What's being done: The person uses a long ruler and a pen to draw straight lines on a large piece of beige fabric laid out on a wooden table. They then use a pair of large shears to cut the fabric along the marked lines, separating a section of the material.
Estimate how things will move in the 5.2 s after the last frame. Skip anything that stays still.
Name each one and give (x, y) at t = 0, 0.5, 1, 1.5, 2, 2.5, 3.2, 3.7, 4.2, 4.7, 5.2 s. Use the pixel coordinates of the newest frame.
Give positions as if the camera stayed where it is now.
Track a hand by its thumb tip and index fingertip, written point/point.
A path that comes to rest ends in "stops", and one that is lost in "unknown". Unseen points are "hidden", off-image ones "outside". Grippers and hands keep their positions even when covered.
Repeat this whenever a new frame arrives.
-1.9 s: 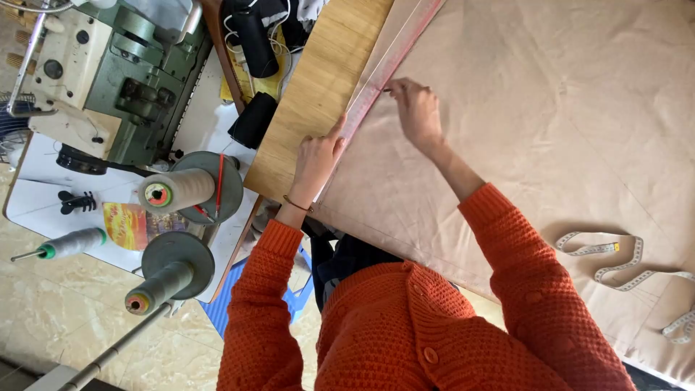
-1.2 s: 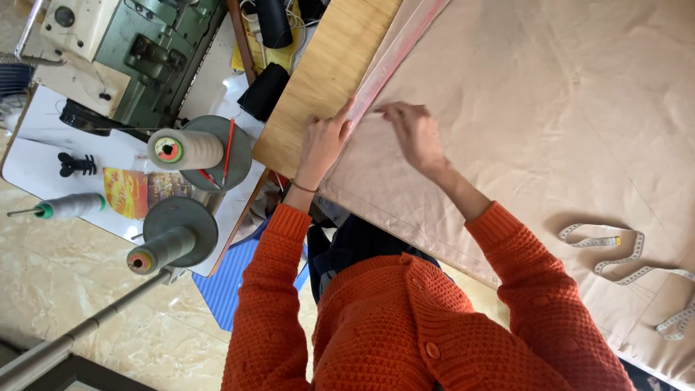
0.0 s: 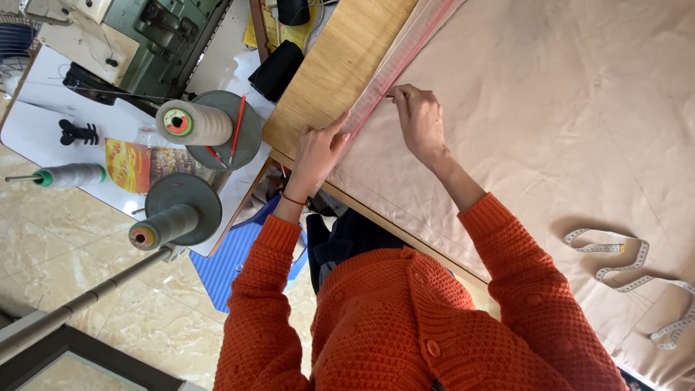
clear ruler with red edge: (391, 65) (389, 67) (385, 72) (383, 75) (386, 70) (387, 73) (405, 68) (566, 176) (636, 225) (633, 188) (657, 204)
black pen: (395, 96) (389, 107) (382, 119) (375, 131) (352, 168) (421, 196) (515, 234) (626, 317) (657, 269) hidden hidden
white measuring tape: (633, 266) (633, 266) (633, 266) (633, 266) (633, 266) (633, 266) (633, 266) (633, 266) (674, 280) outside outside
left hand: (348, 137)/(352, 110) (346, 138)/(350, 111) (346, 139)/(351, 113) (349, 139)/(353, 113) (347, 139)/(351, 111) (348, 138)/(351, 113) (360, 153)/(355, 121) (438, 232)/(455, 206) (515, 264)/(538, 248) (524, 267)/(536, 248) (555, 259)/(574, 243)
right hand: (393, 92)/(389, 92) (364, 139)/(367, 134) (356, 159)/(357, 157) (374, 128)/(367, 130) (342, 171)/(341, 169) (358, 149)/(359, 145) (506, 237)/(504, 225) (589, 288)/(632, 268) (633, 252)/(636, 243) unknown

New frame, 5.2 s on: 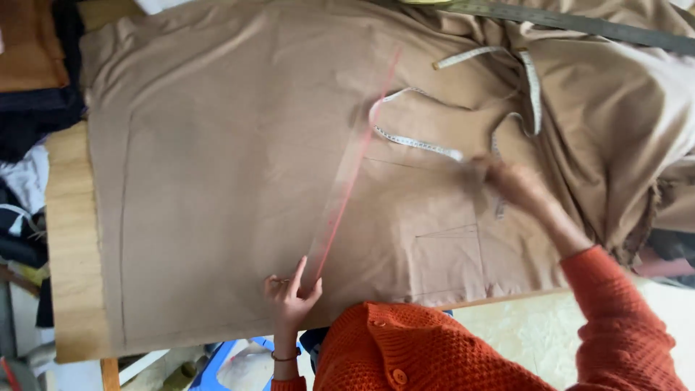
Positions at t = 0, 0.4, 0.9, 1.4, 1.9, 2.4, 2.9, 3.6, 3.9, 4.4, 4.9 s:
clear ruler with red edge: (351, 174) (293, 137) (276, 139) (256, 108) (308, 120) (322, 153) (364, 154) (357, 103) (302, 113) (440, 106) (334, 112)
black pen: hidden hidden (399, 167) (337, 106) (400, 143) (414, 172) (418, 185) (410, 129) (448, 141) (511, 161) hidden
white measuring tape: (478, 114) (499, 89) stops
left hand: (314, 278)/(303, 261) (340, 257)/(310, 239) (322, 255)/(306, 241) (245, 302)/(212, 305) (243, 306)/(213, 306) (247, 305)/(217, 303) (245, 254)/(215, 241) (149, 206)/(117, 206) (227, 160)/(197, 143) (189, 194)/(164, 182) (293, 288)/(272, 264)
right hand: (497, 173)/(484, 158) (378, 188)/(364, 179) (354, 183)/(345, 174) (312, 118)/(295, 111) (367, 149)/(350, 139) (379, 187)/(369, 184) (374, 187)/(362, 172) (356, 126)/(348, 109) (325, 136)/(309, 125) (461, 153)/(452, 126) (383, 146)/(383, 121)

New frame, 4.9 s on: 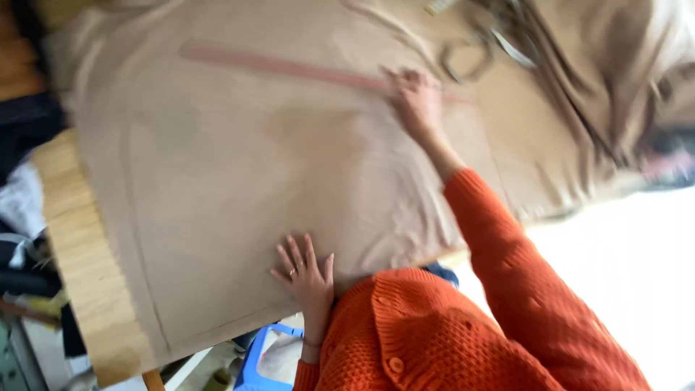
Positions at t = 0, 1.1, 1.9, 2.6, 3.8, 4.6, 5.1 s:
clear ruler with red edge: (331, 76) (346, 77) stops
black pen: hidden (543, 149) (574, 133) stops
large beige fabric: (347, 141) (347, 141) (347, 141) (347, 141) (416, 129) (421, 131) (437, 129)
left hand: (330, 256)/(305, 236) (502, 221)/(487, 192) (542, 181)/(526, 152) (562, 161)/(548, 136) (589, 25)/(537, 30) (556, 56)/(521, 54) (553, 60)/(526, 55)
right hand: (392, 97)/(389, 70) (509, 173)/(511, 165) (642, 43)/(650, 10) outside (590, 90)/(574, 61) (575, 12)/outside outside

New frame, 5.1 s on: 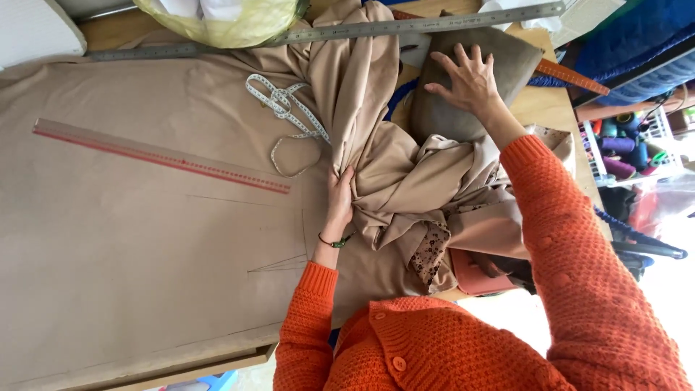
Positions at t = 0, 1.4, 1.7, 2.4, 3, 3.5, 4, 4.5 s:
large beige fabric: (282, 206) (248, 222) (202, 242) stops
large black shears: hidden hidden hidden (372, 356) (372, 323) (360, 334) (372, 327) (355, 351)
left hand: (349, 167)/(340, 155) (453, 211)/(443, 165) (281, 240)/(254, 212) (377, 266)/(368, 228) (291, 330)/(295, 293) (294, 348)/(307, 313) (215, 322)/(204, 293) (206, 324)/(187, 294)

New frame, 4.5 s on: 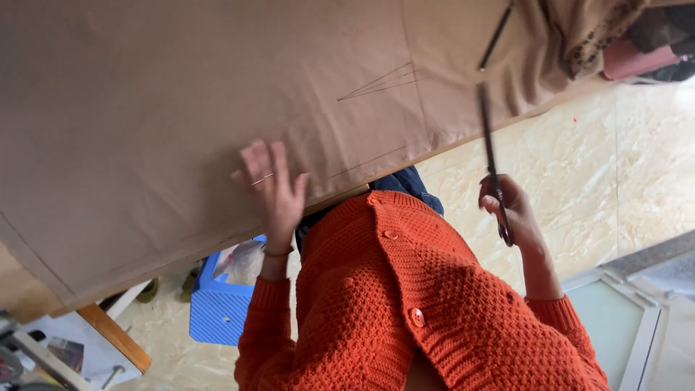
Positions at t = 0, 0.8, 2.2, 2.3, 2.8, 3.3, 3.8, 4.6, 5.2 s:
large black shears: (492, 168) (471, 207) (452, 177) (451, 172) (446, 167) (444, 154) (436, 125) (431, 104) (429, 91)
left hand: (306, 175)/(277, 143) (414, 151)/(417, 147) stops
right hand: (476, 196)/(480, 180) (477, 233)/(461, 221) (448, 190)/(444, 192) (446, 184)/(443, 187) (443, 181)/(443, 191) (439, 164)/(440, 180) (430, 133)/(431, 149) (426, 104)/(428, 129) (424, 92)/(424, 115)

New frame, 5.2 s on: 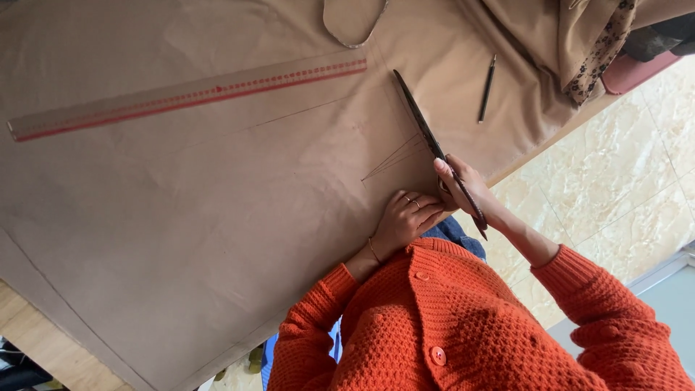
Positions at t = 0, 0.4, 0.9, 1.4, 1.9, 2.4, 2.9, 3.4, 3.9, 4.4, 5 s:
large beige fabric: (285, 157) (285, 157) (285, 157) (285, 157) (285, 157) (285, 157) (285, 157) (285, 157) (285, 157) (402, 94) (425, 90)
large black shears: (441, 156) (435, 152) (435, 150) (441, 155) (481, 142) (469, 127) (432, 200) (454, 184) (499, 154) (542, 171) (563, 162)
left hand: (443, 213)/(444, 209) (443, 213)/(444, 210) (444, 210)/(443, 203) (390, 121)/(365, 80) (409, 125)/(380, 89) (454, 201)/(413, 188) (426, 279)/(394, 273) (436, 277)/(412, 254) (442, 234)/(454, 230) (456, 198)/(469, 190) (450, 210)/(447, 200)
right hand: (437, 161)/(442, 175) (430, 158)/(435, 173) (432, 154)/(438, 172) (434, 165)/(443, 178) (478, 166)/(499, 167) (487, 149)/(480, 132) (459, 214)/(441, 195) (482, 198)/(463, 178) (532, 165)/(511, 151) (580, 173)/(550, 174) (584, 161)/(561, 173)

